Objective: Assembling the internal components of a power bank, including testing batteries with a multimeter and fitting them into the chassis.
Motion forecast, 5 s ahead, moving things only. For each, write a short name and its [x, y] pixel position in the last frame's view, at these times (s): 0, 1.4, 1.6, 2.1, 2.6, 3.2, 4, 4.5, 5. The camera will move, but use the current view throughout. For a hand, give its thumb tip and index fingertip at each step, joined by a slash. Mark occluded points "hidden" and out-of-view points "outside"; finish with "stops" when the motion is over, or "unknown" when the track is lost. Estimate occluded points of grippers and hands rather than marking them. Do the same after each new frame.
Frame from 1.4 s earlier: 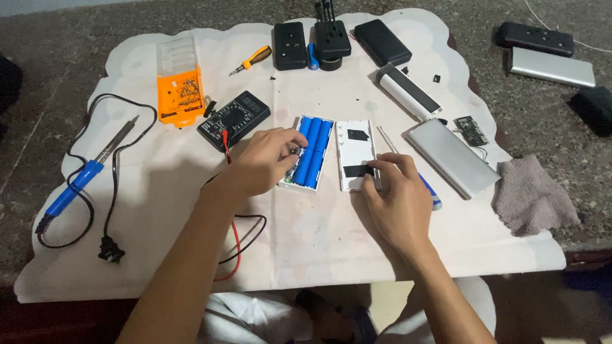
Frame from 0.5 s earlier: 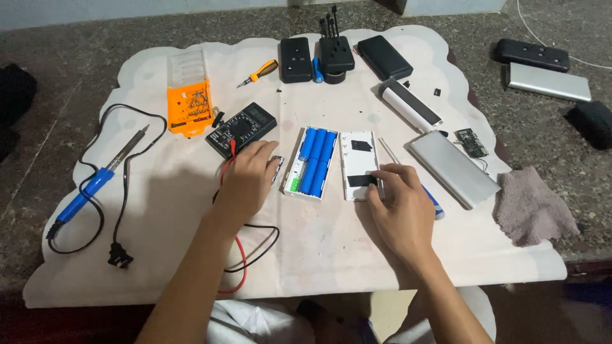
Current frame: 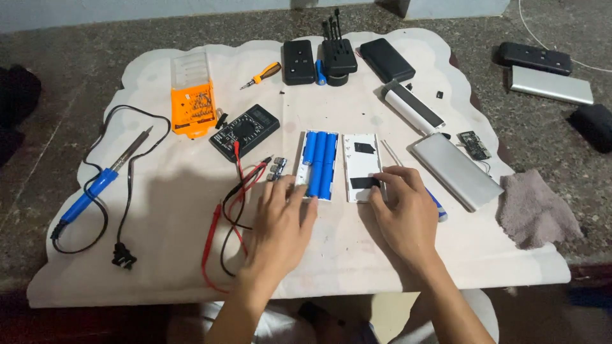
left hand: [317, 199]/[306, 186] [325, 202]/[303, 185] [330, 205]/[303, 185] [329, 206]/[300, 186] [328, 206]/[302, 188] [324, 211]/[299, 199] [337, 210]/[297, 191] [328, 214]/[298, 191] [325, 215]/[299, 189]

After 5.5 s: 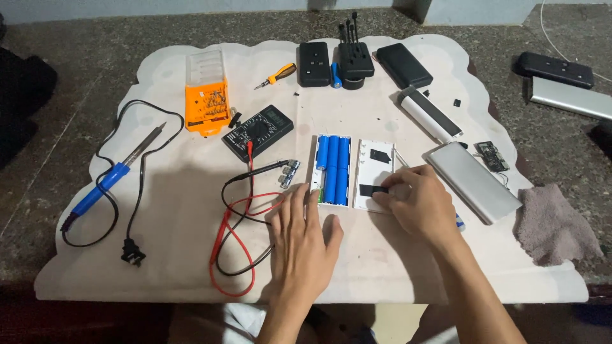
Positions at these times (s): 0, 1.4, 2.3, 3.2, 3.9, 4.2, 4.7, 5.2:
right hand: [379, 200]/[386, 189] [378, 161]/[376, 153] [377, 153]/[377, 152] [383, 157]/[376, 154] [385, 150]/[380, 148] [383, 152]/[376, 148] [383, 154]/[377, 149] [382, 156]/[380, 151]

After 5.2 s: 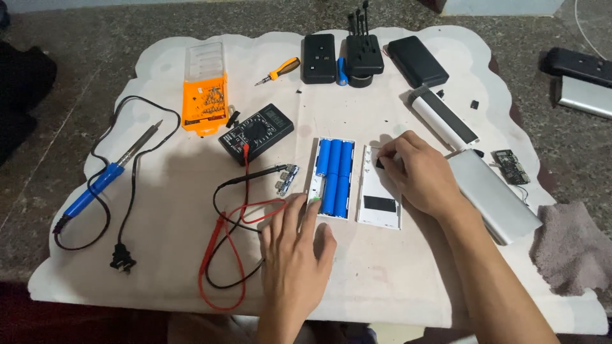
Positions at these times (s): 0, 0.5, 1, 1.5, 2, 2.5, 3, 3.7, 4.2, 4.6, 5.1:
blue-handled screwdriver: [432, 203] [432, 203] [432, 203] [432, 203] [432, 203] [430, 199] [432, 199] [442, 199] [451, 197] [450, 196] [469, 200]
left hand: [329, 233]/[316, 206] [330, 234]/[314, 205] [331, 233]/[314, 203] [330, 231]/[316, 211] [328, 232]/[312, 208] [329, 234]/[317, 214] [329, 234]/[316, 212] [330, 236]/[315, 213] [329, 237]/[306, 199] [329, 241]/[316, 206] [330, 243]/[318, 210]
right hand: [387, 164]/[386, 158] [388, 162]/[380, 156] [388, 164]/[381, 156] [394, 145]/[394, 140] [449, 185]/[451, 177] [438, 219]/[449, 196] [435, 219]/[450, 199] [448, 220]/[459, 199] [452, 212]/[471, 200] [453, 215]/[470, 199] [464, 211]/[489, 201]

